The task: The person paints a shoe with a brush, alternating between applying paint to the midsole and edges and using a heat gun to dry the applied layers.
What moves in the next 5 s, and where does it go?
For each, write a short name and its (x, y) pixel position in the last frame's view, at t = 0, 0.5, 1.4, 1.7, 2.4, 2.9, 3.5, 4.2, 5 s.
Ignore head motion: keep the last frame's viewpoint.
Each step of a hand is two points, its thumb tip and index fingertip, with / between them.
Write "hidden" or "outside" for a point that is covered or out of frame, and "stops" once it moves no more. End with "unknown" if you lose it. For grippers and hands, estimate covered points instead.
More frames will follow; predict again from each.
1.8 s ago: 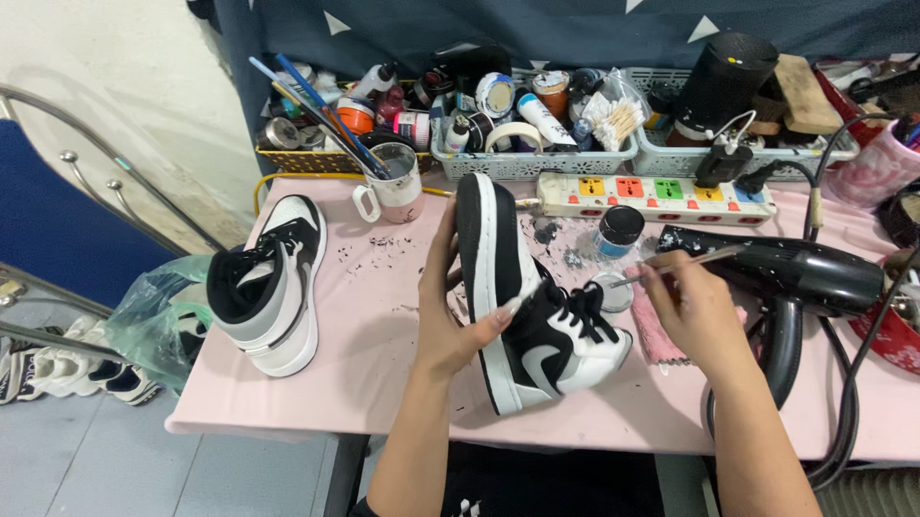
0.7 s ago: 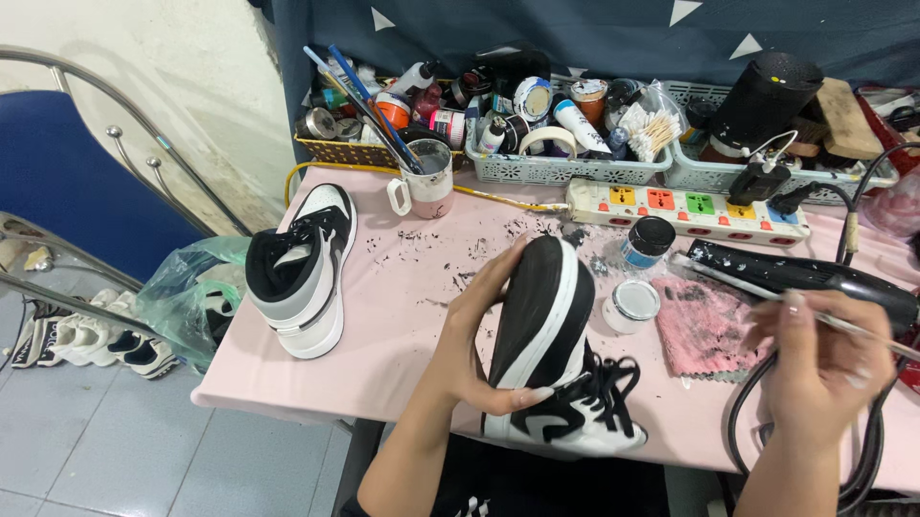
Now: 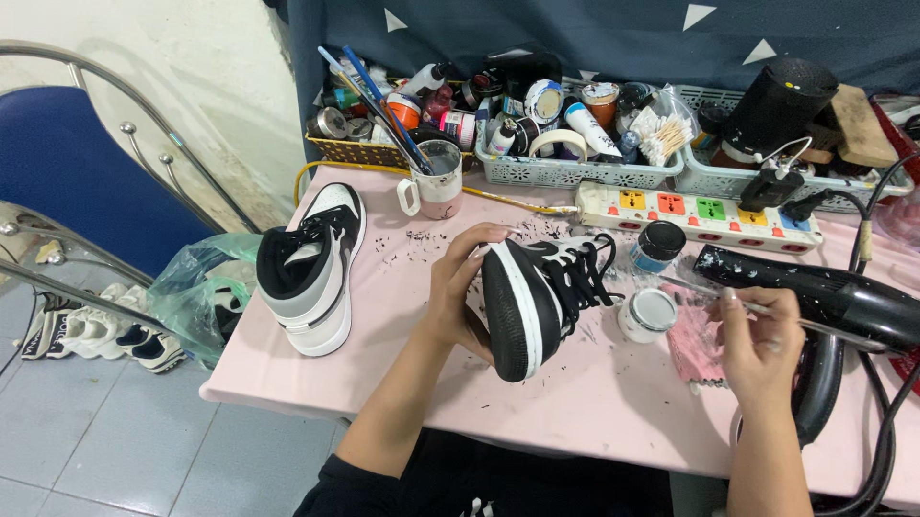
black, white and grey high-top sneaker: (539, 299) (538, 307) (537, 266) (551, 183) (547, 156) (544, 223) (553, 240) (545, 246) (541, 253)
thin paint-covered paintbrush: (755, 307) (815, 319) (779, 314) (818, 201) (796, 236) (803, 310) (764, 342) (756, 333) (713, 304)
left hand: (522, 365)/(481, 257) (515, 377)/(490, 286) (529, 320)/(528, 304) (543, 274)/(544, 268) (540, 225)/(504, 92) (530, 253)/(562, 132) (527, 271)/(577, 160) (540, 262)/(577, 157) (557, 254)/(566, 150)
right hand: (729, 298)/(739, 301) (844, 328)/(826, 338) (806, 322)/(810, 314) (874, 225)/(838, 228) (843, 245)/(814, 270) (818, 314)/(797, 322) (817, 338)/(793, 333) (811, 344)/(785, 326) (746, 322)/(731, 301)

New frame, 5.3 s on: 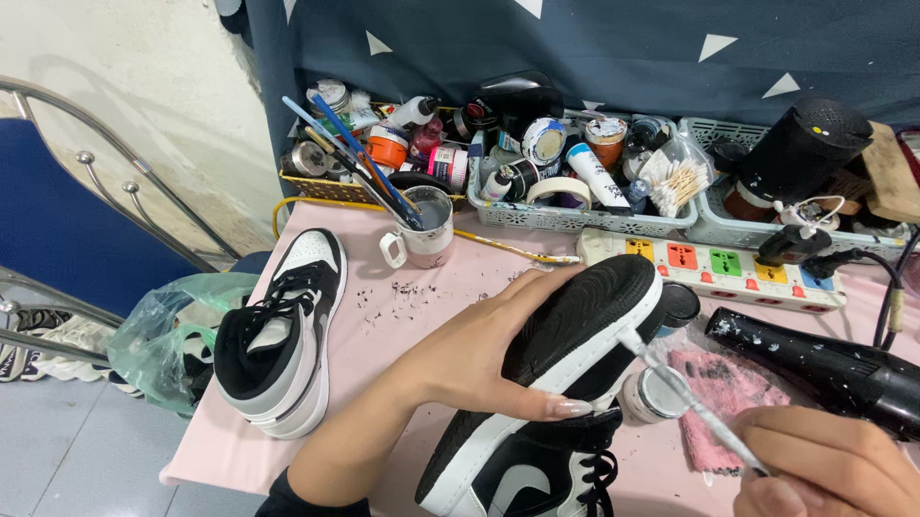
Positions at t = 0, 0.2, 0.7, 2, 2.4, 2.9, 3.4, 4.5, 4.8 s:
black, white and grey high-top sneaker: (543, 409) (542, 409) (541, 410) (541, 411) (541, 412) (540, 415) (544, 423) (550, 360) (525, 375)
thin paint-covered paintbrush: (719, 428) (734, 424) (759, 422) (745, 426) (775, 427) (790, 441) (854, 375) (895, 398) (817, 513)
left hand: (564, 418)/(576, 268) (563, 416)/(576, 266) (562, 415)/(576, 267) (563, 416)/(579, 269) (562, 418)/(577, 271) (560, 423)/(577, 276) (563, 396)/(567, 273) (427, 317)/(418, 258) (366, 363)/(413, 309)
right hand: (764, 434)/(766, 472) (778, 444)/(789, 468) (780, 434)/(793, 448) (787, 429)/(796, 457) (789, 457)/(819, 451) (759, 421)/(805, 440) outside/(857, 410) outside/(878, 434) (761, 496)/(792, 479)

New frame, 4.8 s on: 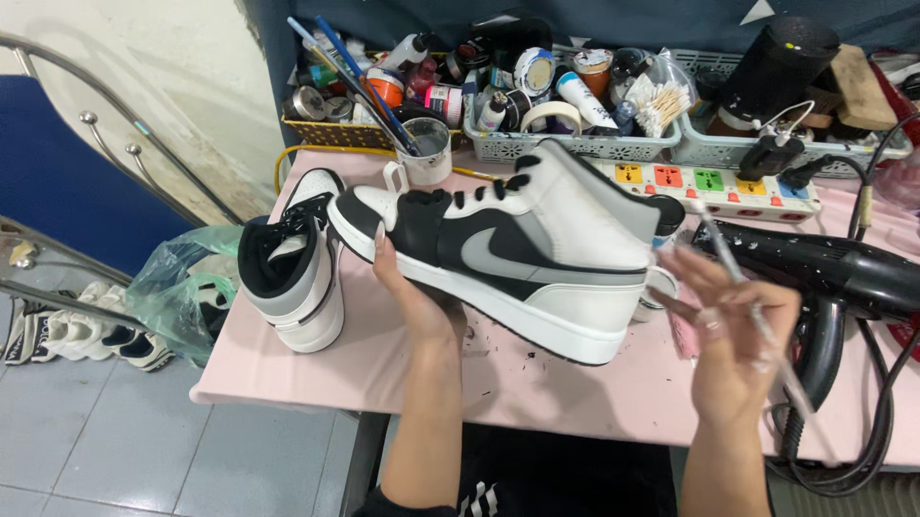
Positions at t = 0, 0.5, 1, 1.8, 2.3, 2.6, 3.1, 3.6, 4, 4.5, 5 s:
black, white and grey high-top sneaker: (517, 256) (525, 266) (529, 280) (506, 288) (505, 282) (516, 269) (507, 268) (509, 267) (509, 265) (513, 269) (513, 274)
thin paint-covered paintbrush: (753, 309) (700, 363) (720, 363) (775, 425) (744, 435) (756, 433) (764, 431) (742, 439) (743, 446) (720, 459) (759, 437)
left hand: (380, 245)/(417, 208) (405, 259)/(446, 222) (423, 259)/(456, 234) (435, 257)/(465, 229) (432, 255)/(465, 219) (397, 264)/(430, 220) (394, 266)/(427, 224) (394, 264)/(425, 220) (391, 267)/(425, 220) (400, 266)/(428, 225) (404, 265)/(429, 227)
right hand: (710, 304)/(735, 290) (602, 402)/(674, 345) (674, 404)/(703, 372) (789, 415)/(789, 411) (749, 416)/(763, 416) (774, 419)/(802, 423) (785, 417)/(816, 413) (742, 431)/(777, 420) (734, 426)/(782, 420) (719, 440)/(758, 432) (755, 414)/(786, 410)

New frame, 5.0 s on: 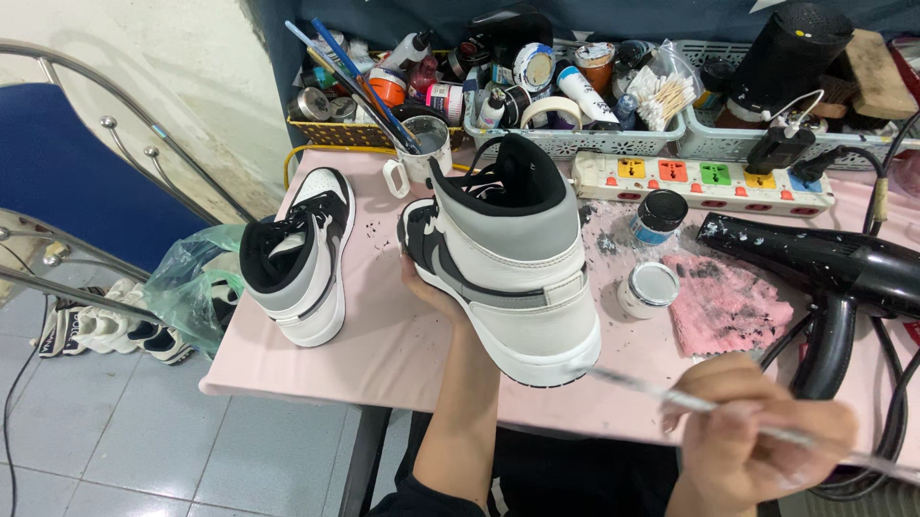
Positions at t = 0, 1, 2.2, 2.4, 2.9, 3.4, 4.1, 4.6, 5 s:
black, white and grey high-top sneaker: (512, 264) (498, 252) (489, 252) (490, 255) (483, 253) (502, 258) (506, 268) (504, 263) (502, 256)
thin paint-covered paintbrush: (747, 424) (761, 423) (720, 442) (745, 428) (746, 427) (763, 406) (737, 435) (733, 429) (719, 431)
left hand: (403, 256)/(428, 217) (374, 277)/(405, 225) (368, 302)/(391, 247) (366, 303)/(392, 243) (364, 314)/(379, 255) (381, 281)/(412, 226) (401, 262)/(424, 222) (402, 262)/(429, 217) (398, 265)/(427, 213)
right hand: (743, 400)/(777, 396) (752, 398)/(794, 398) (703, 409)/(727, 411) (734, 387)/(775, 392) (740, 395)/(780, 413) (764, 381)/(796, 384) (746, 407)/(762, 408) (740, 383)/(753, 392) (717, 390)/(734, 392)

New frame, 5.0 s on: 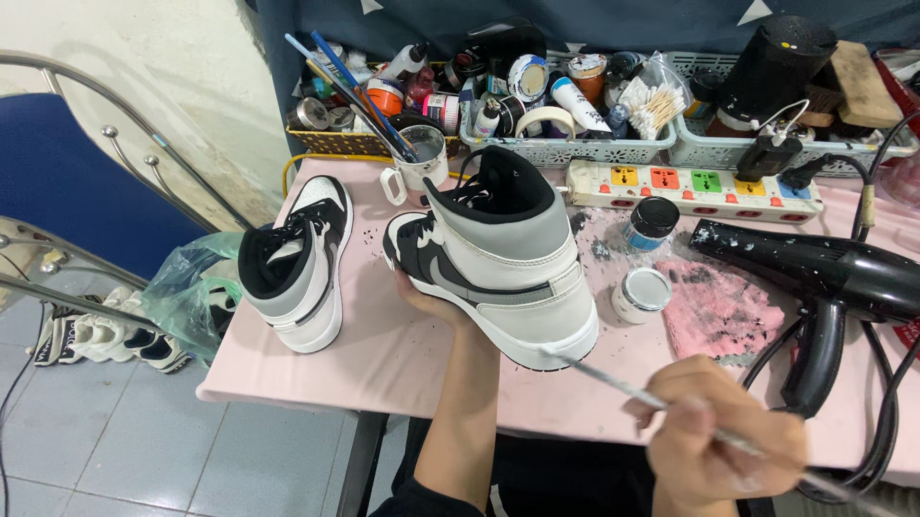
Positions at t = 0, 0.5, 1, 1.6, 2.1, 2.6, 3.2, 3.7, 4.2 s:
black, white and grey high-top sneaker: (500, 263) (500, 262) (498, 262) (485, 277) (480, 283) (469, 293) (456, 306) (453, 307) (419, 307)
thin paint-covered paintbrush: (712, 432) (752, 422) (757, 418) (733, 391) (642, 451) (728, 426) (699, 408) (618, 457) (836, 369)
left hand: (397, 272)/(427, 220) (397, 274)/(425, 224) (400, 274)/(425, 227) (419, 266)/(441, 226) (432, 264)/(456, 223) (445, 260)/(472, 220) (444, 263)/(472, 222) (439, 267)/(468, 224) (407, 276)/(430, 231)
right hand: (709, 391)/(726, 394) (741, 380)/(757, 386) (771, 384)/(800, 392) (717, 367)/(735, 375) (679, 434)/(654, 457) (733, 389)/(750, 400) (667, 375)/(684, 381) (614, 427)/(592, 430) (822, 340)/(828, 350)

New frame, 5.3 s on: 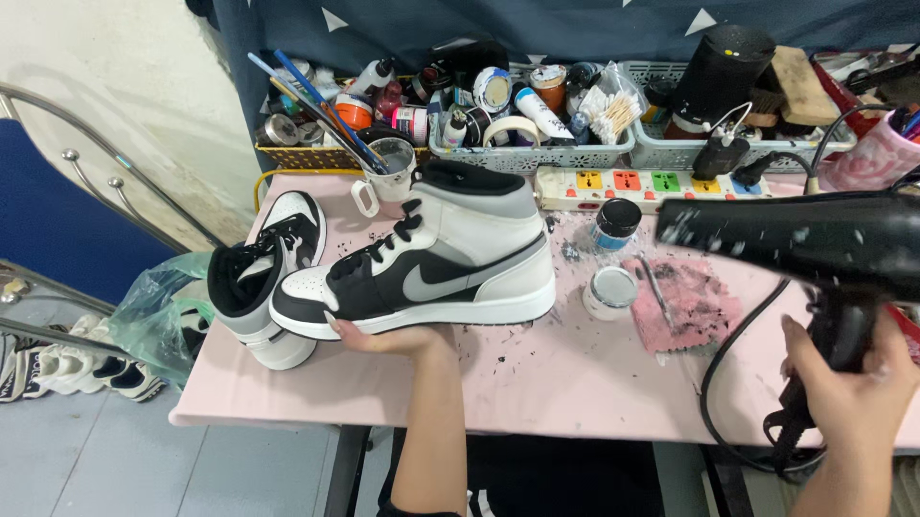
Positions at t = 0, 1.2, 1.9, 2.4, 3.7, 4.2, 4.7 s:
black, white and grey high-top sneaker: (428, 258) (422, 253) (418, 255) (458, 249) (452, 249) (439, 249) (465, 267)
black hair dryer: (834, 251) (773, 303) (774, 346) (795, 303) (761, 353) (766, 335) (777, 302)
left hand: (336, 327)/(353, 277) (340, 316)/(351, 274) (340, 321)/(343, 279) (354, 288)/(387, 240) (356, 290)/(381, 237) (335, 305)/(356, 257) (381, 274)/(409, 231)
right hand: (786, 334)/(819, 331) (738, 366)/(769, 354) (753, 387)/(825, 343) (777, 368)/(808, 360) (757, 387)/(785, 360) (762, 391)/(786, 365) (758, 367)/(784, 365)

